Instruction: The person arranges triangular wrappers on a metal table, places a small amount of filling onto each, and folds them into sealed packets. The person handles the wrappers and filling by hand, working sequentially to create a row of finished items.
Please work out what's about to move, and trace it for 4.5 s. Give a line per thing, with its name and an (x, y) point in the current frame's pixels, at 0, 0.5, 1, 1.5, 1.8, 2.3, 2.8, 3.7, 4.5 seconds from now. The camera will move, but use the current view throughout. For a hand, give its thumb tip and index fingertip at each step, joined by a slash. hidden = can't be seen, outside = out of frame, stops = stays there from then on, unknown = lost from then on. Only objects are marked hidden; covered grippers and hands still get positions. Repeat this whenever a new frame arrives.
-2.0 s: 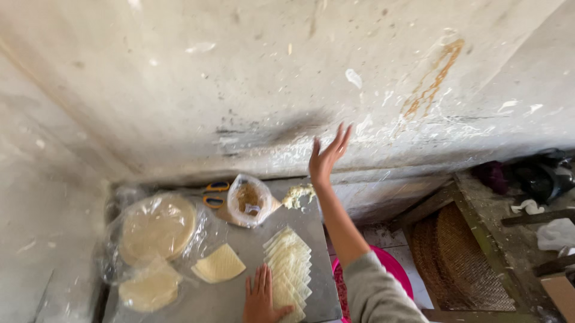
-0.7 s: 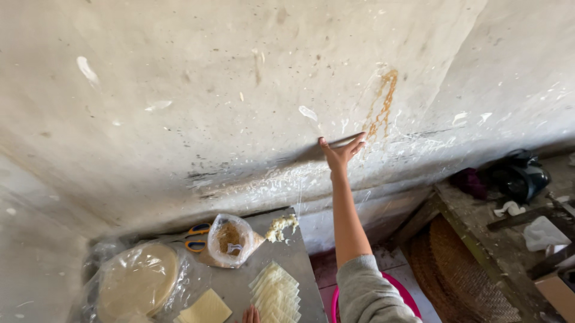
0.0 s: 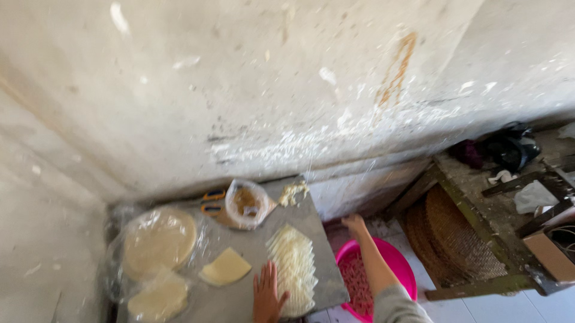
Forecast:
stack of yellow quarter-cut wrappers: (226, 267) (226, 267) (226, 267) (226, 267) (232, 271) (221, 269) (175, 281) (168, 282) (168, 282)
pale triangular wrapper: hidden hidden hidden hidden hidden hidden hidden (251, 291) (226, 263)
pale triangular wrapper: hidden hidden hidden hidden hidden hidden hidden (294, 292) (223, 296)
left hand: (293, 289)/(272, 260) (257, 297)/(243, 274) (227, 296)/(215, 276) (246, 298)/(244, 279) (224, 274)/(214, 261) (222, 274)/(215, 263) (170, 281)/(166, 278) (235, 287)/(234, 284) (174, 301)/(176, 293)
right hand: (337, 216)/(344, 212) (337, 277)/(330, 275) (349, 291)/(347, 286) (326, 301)/(340, 289) (299, 286)/(306, 275) (296, 283)/(307, 271) (310, 291)/(319, 284) (304, 297)/(310, 295) (234, 303)/(231, 296)

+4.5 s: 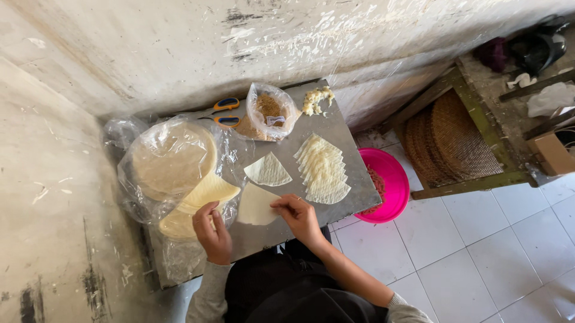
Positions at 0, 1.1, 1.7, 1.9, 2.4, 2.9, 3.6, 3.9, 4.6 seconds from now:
pale triangular wrapper: (268, 171) (268, 171) (268, 171) (268, 171) (268, 171) (267, 170) (256, 174) stops
pale triangular wrapper: (258, 205) (254, 215) (249, 212) (263, 211) (248, 226) stops
pale triangular wrapper: hidden (316, 187) (302, 212) (302, 212) (308, 208) (292, 217) (289, 223) stops
left hand: (215, 211)/(216, 204) (316, 216)/(311, 199) (285, 221)/(282, 209) (261, 214)/(257, 205) (250, 243)/(246, 232) (272, 197)/(267, 183) (267, 196)/(259, 181) (258, 192)/(248, 177) (240, 167)/(238, 153)
right hand: (278, 209)/(275, 204) (364, 193)/(375, 188) (362, 192)/(377, 180) (309, 203)/(308, 196) (291, 232)/(284, 224) (290, 232)/(284, 227) (306, 211)/(309, 198) (305, 209)/(306, 197) (260, 185)/(262, 183)

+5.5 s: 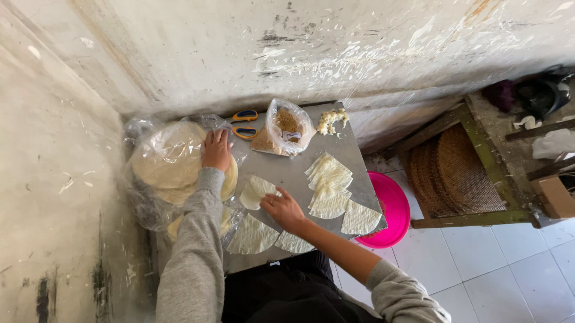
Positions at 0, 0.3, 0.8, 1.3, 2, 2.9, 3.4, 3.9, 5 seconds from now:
stack of yellow quarter-cut wrappers: (226, 177) (216, 184) stops
pale triangular wrapper: hidden hidden hidden hidden hidden (306, 174) (285, 181) stops
pale triangular wrapper: hidden hidden hidden (320, 208) (311, 200) (335, 186) (321, 202) (308, 218) (308, 218)
left hand: (231, 145)/(226, 131) (239, 148)/(235, 141) (310, 181)/(301, 175) (315, 209)/(307, 203) (300, 203)/(299, 192) (308, 178)/(310, 170) (272, 188)/(275, 182) (299, 193)/(298, 184) (312, 173)/(300, 163)
right hand: (268, 206)/(261, 202) (310, 191)/(309, 183) (342, 168)/(347, 165) (330, 210)/(332, 205) (339, 194)/(339, 192) (355, 182)/(351, 179) (332, 201)/(326, 192) (336, 186)/(345, 181) (371, 181)/(373, 179)

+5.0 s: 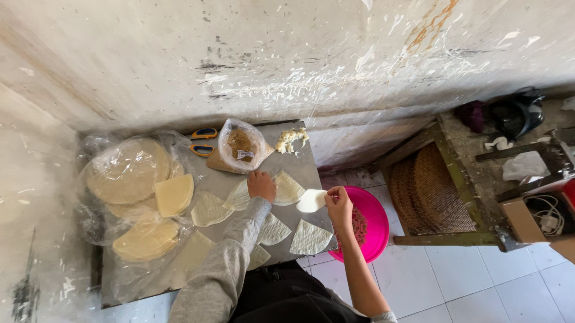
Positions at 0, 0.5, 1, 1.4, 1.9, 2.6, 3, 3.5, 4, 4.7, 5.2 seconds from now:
pale triangular wrapper: (312, 200) (327, 179) (301, 175) (312, 173) stops
pale triangular wrapper: (287, 188) (283, 176) (274, 188) (295, 180) (291, 188) (277, 191) stops
pale triangular wrapper: hidden hidden hidden (303, 186) (309, 203) (303, 210) stops
small clear plastic scoop: (245, 155) (245, 155) (245, 155) (245, 155) (245, 155) (245, 155) (245, 155) (246, 147) (251, 143) (276, 157) (250, 136)
left hand: (276, 185)/(264, 175) (283, 171)/(279, 169) (274, 181)/(266, 181) (291, 176)/(287, 162) (283, 188)/(282, 174) (241, 235)/(237, 225) (210, 250)/(211, 244) (228, 170)/(222, 166) (243, 174)/(221, 148) (234, 152)/(224, 136) (244, 174)/(220, 131)
right hand: (327, 195)/(329, 194) (333, 177)/(331, 172) (314, 178)/(319, 171) (309, 187)/(312, 183) (318, 203)/(330, 191) (272, 169)/(274, 167) (247, 151)/(248, 149) (255, 144)/(251, 140) (255, 139)/(253, 134) (280, 158)/(280, 152) (256, 135)/(251, 130)

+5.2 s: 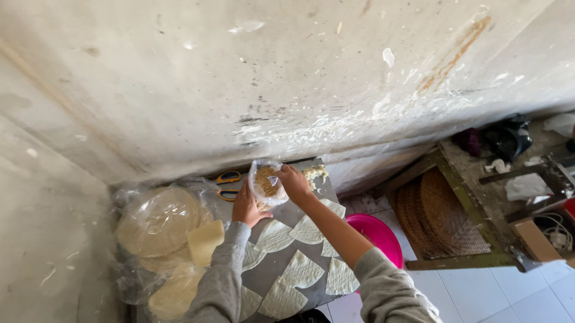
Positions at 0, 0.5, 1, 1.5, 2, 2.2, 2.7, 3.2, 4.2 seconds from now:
small clear plastic scoop: (273, 179) (270, 180) (270, 178) (273, 182) (275, 178) (273, 177) (273, 175) (270, 181) (258, 183)
left hand: (272, 218)/(247, 178) (271, 209)/(250, 180) (272, 211)/(249, 182) (272, 212)/(250, 182) (277, 187)/(267, 175) (269, 175)/(267, 172) (267, 174)/(270, 172) (254, 215)/(250, 207) (248, 257)/(245, 248)
right hand: (283, 179)/(278, 174) (275, 181)/(271, 176) (280, 181)/(273, 176) (273, 178)/(273, 172) (277, 176)/(275, 160) (276, 176)/(275, 162) (281, 173)/(277, 170) (274, 175)/(272, 174) (260, 183)/(257, 180)

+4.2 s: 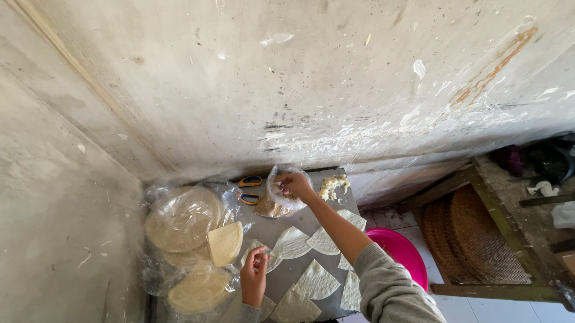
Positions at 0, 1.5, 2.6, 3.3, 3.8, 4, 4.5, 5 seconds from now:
small clear plastic scoop: (280, 186) (330, 233) (359, 249) (361, 250) (352, 223) (348, 222) (357, 210) (292, 184)
left hand: (265, 257)/(264, 248) (285, 275)/(285, 267) (293, 276)/(294, 269) (294, 275)/(295, 269) (289, 276)/(291, 268) (286, 274)/(287, 266) (277, 272)/(278, 264) (268, 275)/(268, 269)
right hand: (282, 185)/(279, 183) (338, 231)/(334, 229) (365, 248)/(362, 243) (370, 249)/(367, 245) (357, 221)/(356, 217) (355, 220)/(351, 215) (360, 206)/(359, 202) (296, 179)/(292, 177)

